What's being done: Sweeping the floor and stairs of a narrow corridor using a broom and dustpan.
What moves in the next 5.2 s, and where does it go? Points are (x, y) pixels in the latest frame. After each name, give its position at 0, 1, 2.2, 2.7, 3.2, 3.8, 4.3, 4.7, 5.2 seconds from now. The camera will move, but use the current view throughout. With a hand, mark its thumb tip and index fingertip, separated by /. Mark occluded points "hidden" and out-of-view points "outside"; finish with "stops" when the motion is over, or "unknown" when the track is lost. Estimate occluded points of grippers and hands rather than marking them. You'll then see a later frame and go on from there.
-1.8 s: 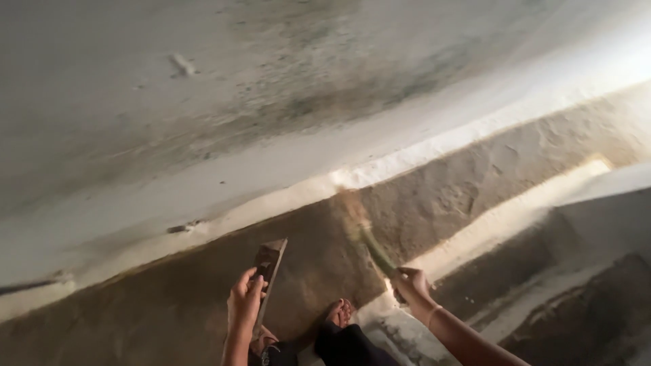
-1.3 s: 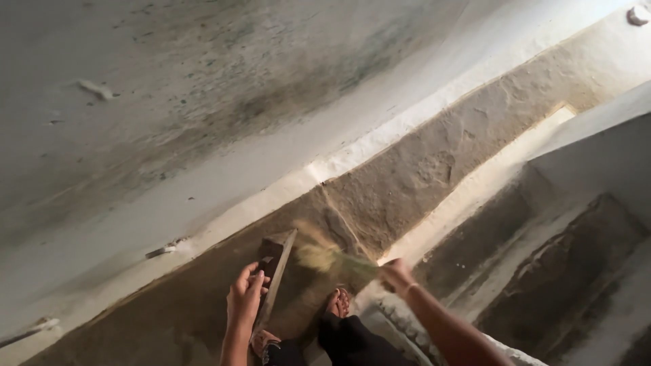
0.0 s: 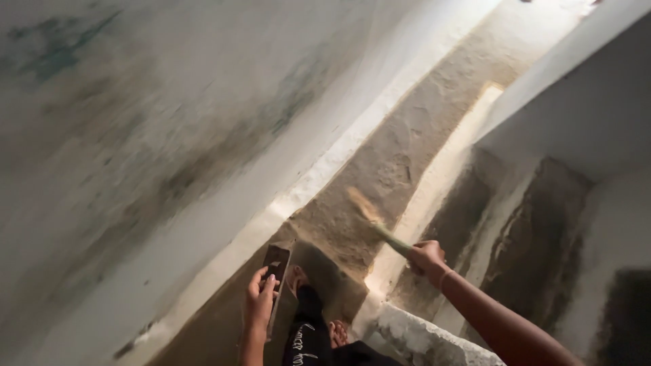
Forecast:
straw broom with green handle: (384, 233) (319, 198) (399, 214) (384, 237) (389, 238) (393, 243) (436, 195) (440, 201) (434, 246)
dark brown metal dustpan: (273, 285) (244, 213) (312, 206) (314, 189) (317, 174) (345, 137) (412, 117) (426, 156) (435, 173)
left hand: (273, 275)/(272, 267) (241, 212)/(240, 212) (302, 194)/(301, 191) (311, 192)/(311, 187) (314, 175)/(315, 172) (352, 130)/(353, 129) (422, 118)/(423, 118) (436, 159)/(439, 160) (440, 179)/(443, 183)
right hand: (405, 250)/(408, 259) (342, 236)/(340, 235) (420, 242)/(421, 245) (397, 255)/(399, 259) (411, 283)/(412, 276) (395, 262)/(394, 265) (485, 222)/(463, 217) (421, 225)/(420, 227) (417, 242)/(412, 239)

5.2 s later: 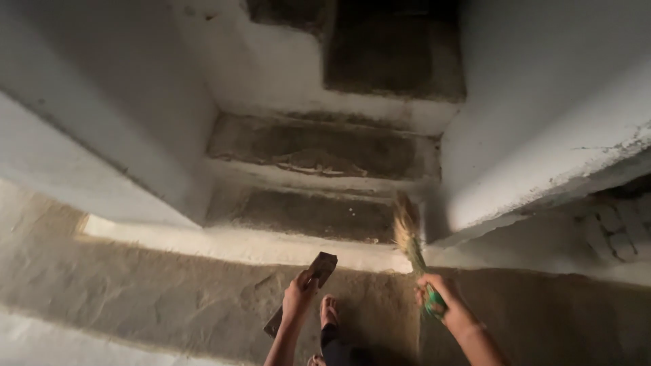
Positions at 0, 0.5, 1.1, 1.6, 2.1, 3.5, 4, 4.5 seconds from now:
straw broom with green handle: (415, 254) (367, 233) (331, 239) (255, 216) (204, 188) (295, 276) (385, 280) (374, 284)
dark brown metal dustpan: (305, 289) (266, 248) (212, 233) (139, 242) (119, 264) (214, 209) (285, 222) (295, 224)
left hand: (313, 279)/(310, 271) (269, 244)/(268, 240) (207, 230)/(213, 222) (139, 239)/(144, 232) (113, 263)/(116, 255) (217, 208)/(222, 204) (279, 220)/(283, 218) (297, 224)/(301, 220)
right hand: (427, 277)/(421, 283) (396, 267)/(395, 272) (313, 279)/(316, 279) (266, 267)/(271, 249) (228, 221)/(232, 208) (315, 330)/(325, 314) (362, 335)/(373, 328) (389, 337)/(394, 329)

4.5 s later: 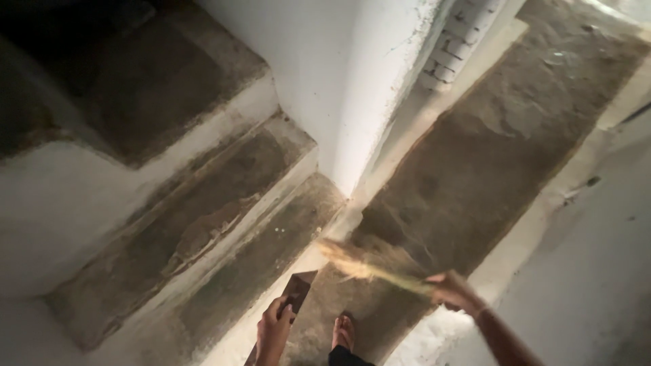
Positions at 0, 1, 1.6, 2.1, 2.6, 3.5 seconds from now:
straw broom with green handle: (378, 272) (397, 298) (411, 307) (407, 337) (444, 334) outside
dark brown metal dustpan: (288, 308) (270, 304) (325, 294) (342, 296) (371, 299) (441, 281)
left hand: (290, 307)/(288, 299) (275, 305)/(276, 295) (325, 296)/(326, 288) (347, 291)/(346, 283) (380, 296)/(379, 286) (456, 282)/(457, 274)
right hand: (425, 295)/(420, 284) (421, 365)/(419, 349) (442, 343)/(444, 339) (431, 359)/(433, 354) outside outside

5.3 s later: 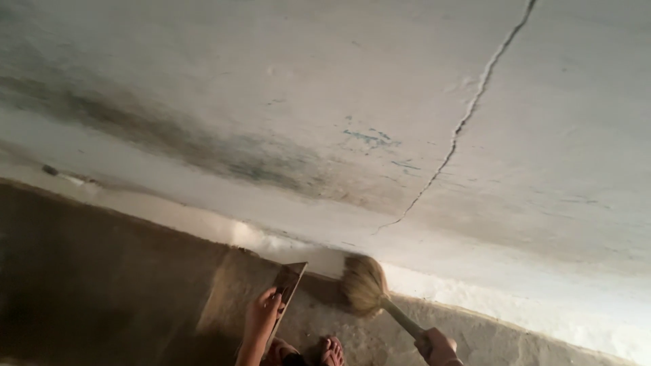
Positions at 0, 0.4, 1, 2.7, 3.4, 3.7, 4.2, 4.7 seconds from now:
straw broom with green handle: (388, 305) (370, 314) (342, 329) hidden outside outside outside (332, 356)
dark brown metal dustpan: (279, 302) (284, 296) (256, 277) (321, 282) (405, 325) (434, 333) (453, 308) (426, 320)
left hand: (278, 294)/(277, 289) (272, 284)/(273, 279) (254, 278)/(257, 274) (319, 278)/(320, 273) (410, 324)/(411, 321) (440, 326)/(440, 323) (460, 325)/(462, 325) (433, 332)/(434, 335)

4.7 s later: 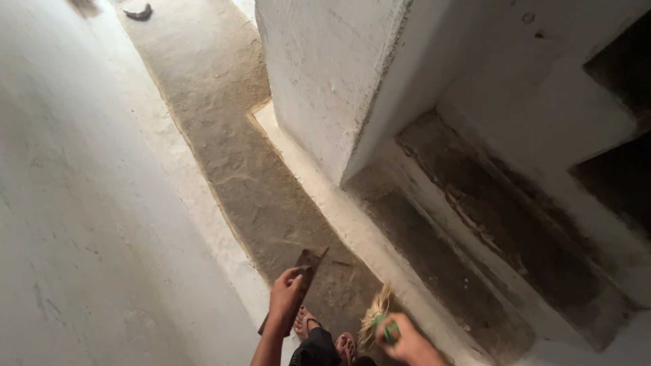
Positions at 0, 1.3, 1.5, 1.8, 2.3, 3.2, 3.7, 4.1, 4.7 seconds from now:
straw broom with green handle: (380, 319) (318, 192) (336, 202) (316, 195) (294, 203) (315, 268) (285, 220) (303, 236) (280, 210)
dark brown metal dustpan: (296, 289) (272, 260) (270, 263) (266, 262) (265, 274) (263, 296) (256, 290) (264, 274) (258, 273)
left hand: (301, 278)/(300, 271) (274, 254)/(270, 252) (272, 251)/(267, 249) (267, 254)/(263, 254) (264, 263)/(260, 262) (264, 289)/(260, 285) (258, 284)/(253, 281) (264, 266)/(255, 266) (263, 262)/(252, 263)
right hand: (380, 324)/(380, 331) (350, 200)/(345, 206) (361, 205)/(357, 212) (323, 177)/(325, 178) (348, 222)/(350, 216) (354, 263)/(348, 261) (317, 225)/(319, 228) (341, 221)/(336, 221) (303, 202)/(306, 202)

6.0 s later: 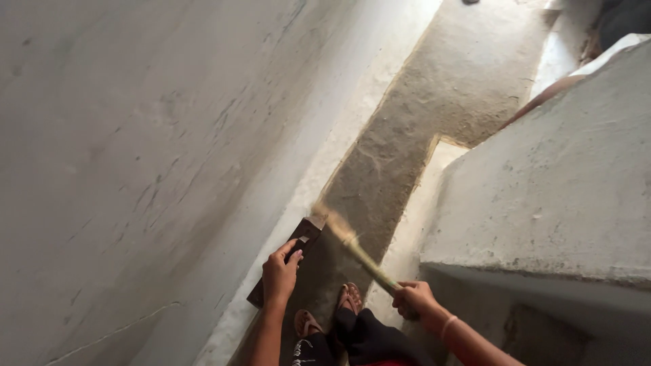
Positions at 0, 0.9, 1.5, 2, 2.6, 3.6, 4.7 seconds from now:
straw broom with green handle: (360, 253) (332, 253) (351, 208) (357, 250) (393, 236) (397, 288) (388, 210)
dark brown metal dustpan: (290, 256) (291, 257) (259, 266) (272, 254) (273, 254) (309, 246) (303, 186)
left hand: (300, 251)/(296, 239) (299, 250)/(294, 240) (262, 257)/(254, 251) (273, 246)/(268, 238) (279, 246)/(276, 237) (310, 240)/(308, 230) (306, 186)/(301, 183)
right hand: (396, 286)/(392, 284) (368, 283)/(363, 279) (370, 235)/(372, 237) (403, 260)/(402, 264) (439, 271)/(431, 270) (442, 299)/(446, 305) (423, 218)/(425, 223)

